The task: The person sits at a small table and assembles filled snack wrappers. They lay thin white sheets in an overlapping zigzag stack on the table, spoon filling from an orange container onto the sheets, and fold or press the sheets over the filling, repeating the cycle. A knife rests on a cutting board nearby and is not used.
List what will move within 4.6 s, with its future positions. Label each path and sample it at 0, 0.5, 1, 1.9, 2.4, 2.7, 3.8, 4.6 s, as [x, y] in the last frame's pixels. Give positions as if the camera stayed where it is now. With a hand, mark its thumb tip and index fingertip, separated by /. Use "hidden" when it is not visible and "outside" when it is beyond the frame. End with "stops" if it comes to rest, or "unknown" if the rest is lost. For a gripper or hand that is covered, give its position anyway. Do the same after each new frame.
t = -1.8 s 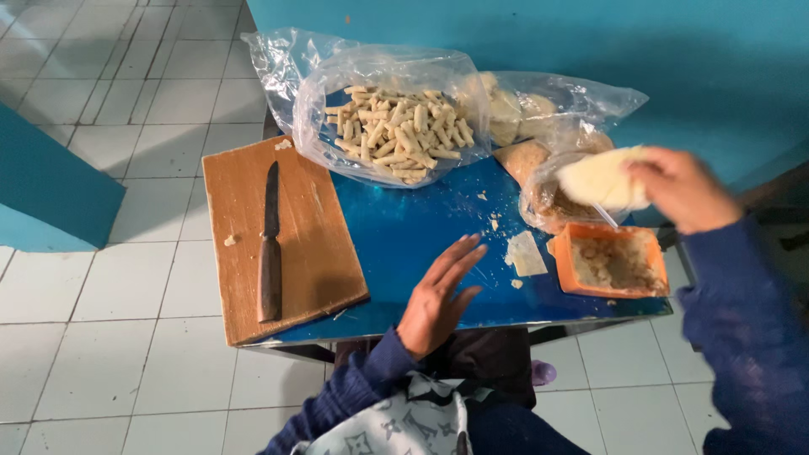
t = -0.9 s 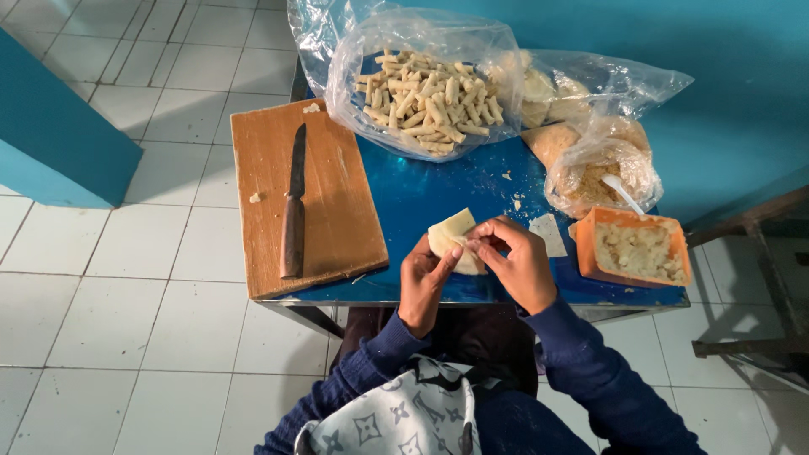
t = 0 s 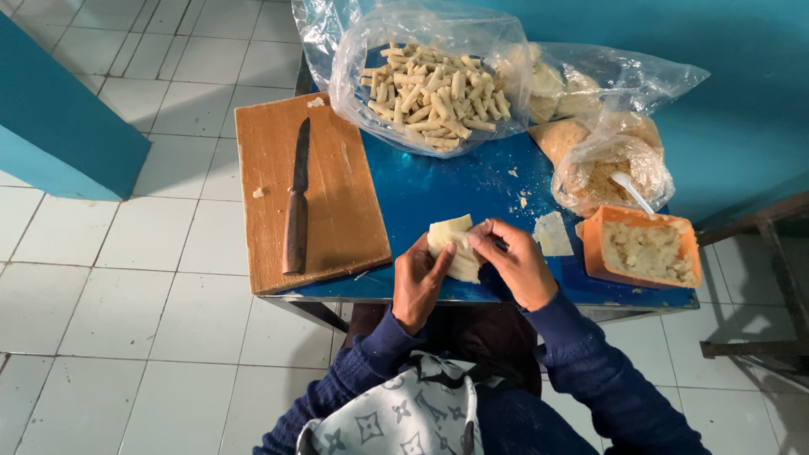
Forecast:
stack of thin white wrappers: [453, 245] [436, 250] [442, 247] [438, 257] [444, 244] [444, 247] [431, 254] [433, 255]
thin white wrapper sheet: hidden [485, 180] [469, 202] stops
thin white wrapper sheet: hidden hidden hidden hidden [463, 237] [459, 229] [471, 213] [470, 214]
left hand: [453, 247]/[454, 232] [432, 249]/[431, 238] [439, 247]/[440, 241] [431, 252]/[428, 257] [455, 240]/[440, 247] [455, 242]/[439, 247] [429, 253]/[426, 244] [428, 254]/[425, 244]
right hand: [473, 240]/[471, 245] [491, 196]/[492, 195] [453, 250]/[459, 243] [497, 195]/[498, 193] [473, 238]/[467, 235] [470, 242]/[460, 237] [476, 230]/[470, 222] [495, 205]/[492, 200]

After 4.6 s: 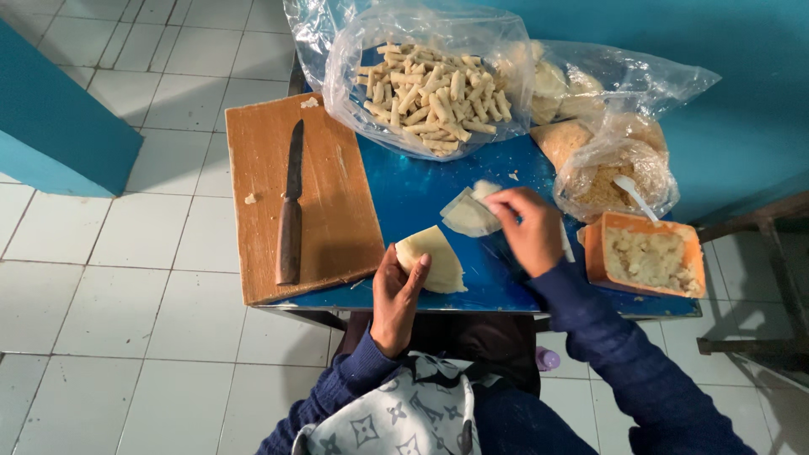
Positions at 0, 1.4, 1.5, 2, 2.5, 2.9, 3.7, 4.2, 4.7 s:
stack of thin white wrappers: [431, 258] [446, 256] [447, 256] [444, 259] [444, 263] [442, 260] [440, 251] [442, 260] [434, 269]
thin white wrapper sheet: [485, 198] [471, 216] [471, 216] [471, 216] [471, 216] [471, 216] hidden hidden hidden
thin white wrapper sheet: hidden hidden hidden [458, 246] [459, 253] [477, 238] [471, 220] stops
thin white wrapper sheet: hidden hidden hidden hidden hidden hidden hidden [456, 242] [499, 209]
left hand: [426, 257]/[423, 246] [443, 259]/[437, 264] [441, 257]/[442, 259] [452, 260]/[441, 254] [451, 259]/[441, 258] [438, 256]/[436, 250] [435, 259]/[435, 250] [451, 262]/[440, 255] [428, 260]/[431, 252]
right hand: [494, 206]/[491, 201] [463, 258]/[462, 255] [463, 256]/[464, 253] [471, 255]/[465, 247] [471, 253]/[467, 253] [499, 230]/[498, 230] [468, 256]/[470, 237] [464, 255]/[462, 255] [504, 210]/[500, 210]

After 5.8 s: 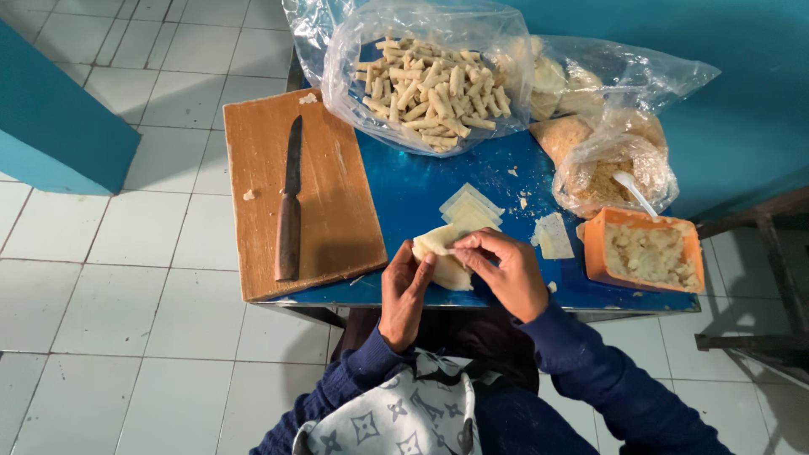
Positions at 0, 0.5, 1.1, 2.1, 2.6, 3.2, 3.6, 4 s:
stack of thin white wrappers: [442, 255] [441, 261] [425, 262] [437, 267] [417, 246] [440, 247] [447, 256] [433, 262]
thin white wrapper sheet: hidden [460, 250] [469, 229] hidden hidden hidden hidden hidden
thin white wrapper sheet: hidden hidden hidden hidden hidden hidden [451, 245] [484, 242]
left hand: [433, 254]/[431, 254] [446, 257]/[441, 256] [423, 260]/[419, 252] [437, 261]/[431, 258] [404, 258]/[409, 241] [433, 261]/[438, 255] [441, 261]/[441, 256] [417, 267]/[424, 257]
right hand: [458, 254]/[457, 247] [467, 256]/[460, 260] [494, 230]/[491, 223] [485, 242]/[483, 241] [479, 268]/[473, 257] [451, 260]/[455, 246] [457, 257]/[461, 252] [507, 227]/[504, 228]

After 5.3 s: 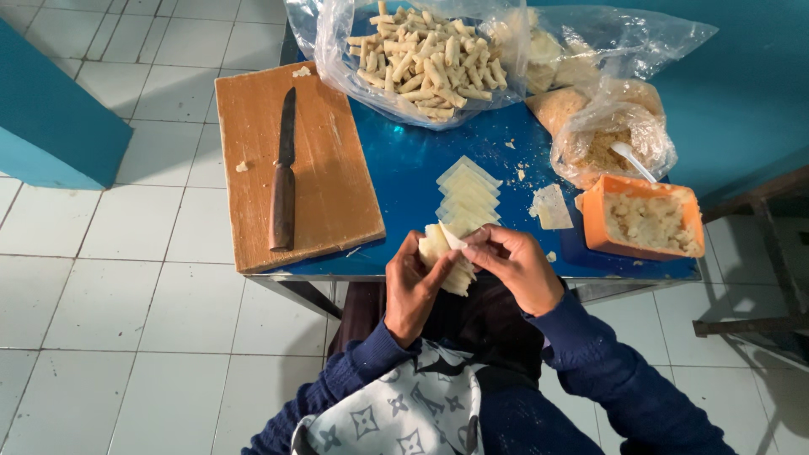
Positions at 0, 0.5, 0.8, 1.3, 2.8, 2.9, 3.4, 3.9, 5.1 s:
stack of thin white wrappers: [444, 257] [359, 195] [356, 200] [344, 203] stops
thin white wrapper sheet: [454, 240] [466, 237] [466, 249] [472, 255] stops
left hand: [454, 254]/[439, 252] [356, 195]/[331, 161] [349, 197]/[334, 162] [349, 202]/[331, 181] [418, 270]/[422, 246] [420, 270]/[423, 248] [425, 274]/[428, 250] [430, 275]/[433, 252] [462, 280]/[456, 241]
right hand: [470, 251]/[465, 248] [491, 247]/[480, 238] [484, 268]/[473, 259] [547, 260]/[541, 232] [650, 266]/[676, 257] [653, 267]/[682, 257] [663, 270]/[685, 262] [650, 277]/[670, 243] [506, 251]/[466, 228]

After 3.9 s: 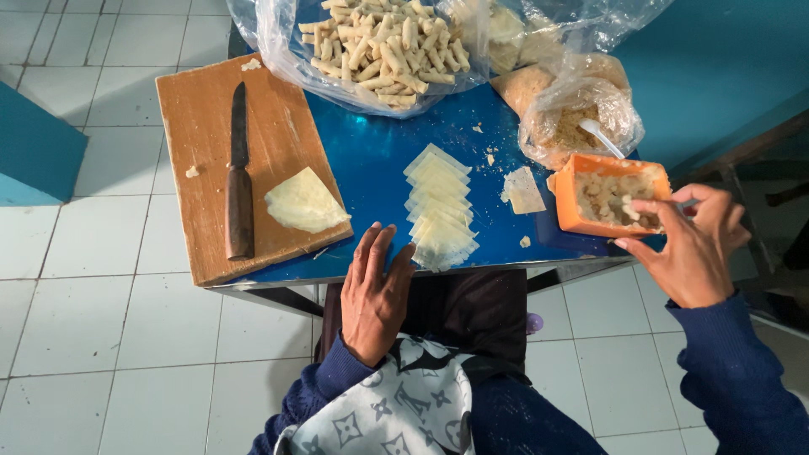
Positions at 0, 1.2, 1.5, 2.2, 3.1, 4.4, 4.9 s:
left hand: [408, 269]/[410, 246] [442, 270]/[433, 232] [448, 273]/[433, 240] [447, 265]/[433, 230] [450, 234]/[432, 205] stops
right hand: [627, 252]/[645, 217] [484, 238]/[442, 218] [485, 218]/[437, 200] [484, 207]/[436, 180] [485, 188]/[438, 169] [488, 173]/[451, 147] [554, 179]/[519, 164]

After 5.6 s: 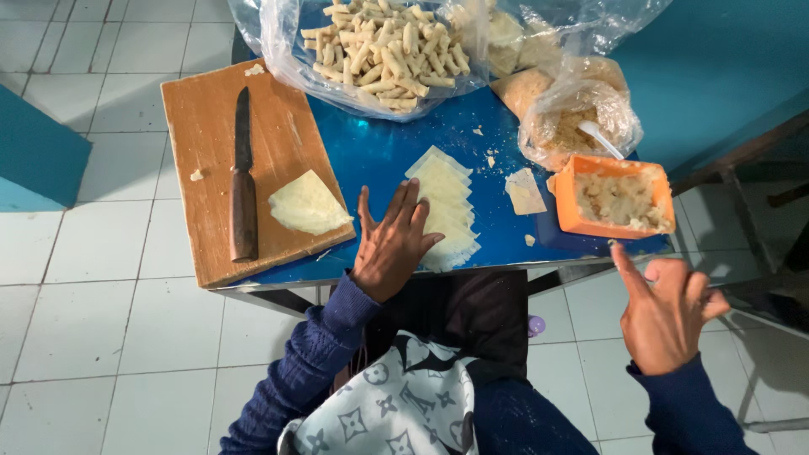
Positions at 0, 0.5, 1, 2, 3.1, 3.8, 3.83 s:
white plastic spoon: [599, 138] [596, 133] [602, 124] [483, 234] [603, 125] [590, 141] [590, 141]
left hand: [440, 234]/[423, 200] [428, 220]/[424, 202] [423, 246]/[415, 221] [428, 256]/[418, 252] [444, 246]/[441, 226] [442, 263]/[443, 248] [441, 262]/[443, 247]
right hand: [643, 295]/[623, 253] [600, 153]/[602, 136] [621, 119]/[614, 121] [518, 238]/[507, 233] [641, 138]/[638, 137] [492, 256]/[480, 241] [491, 257]/[480, 241]

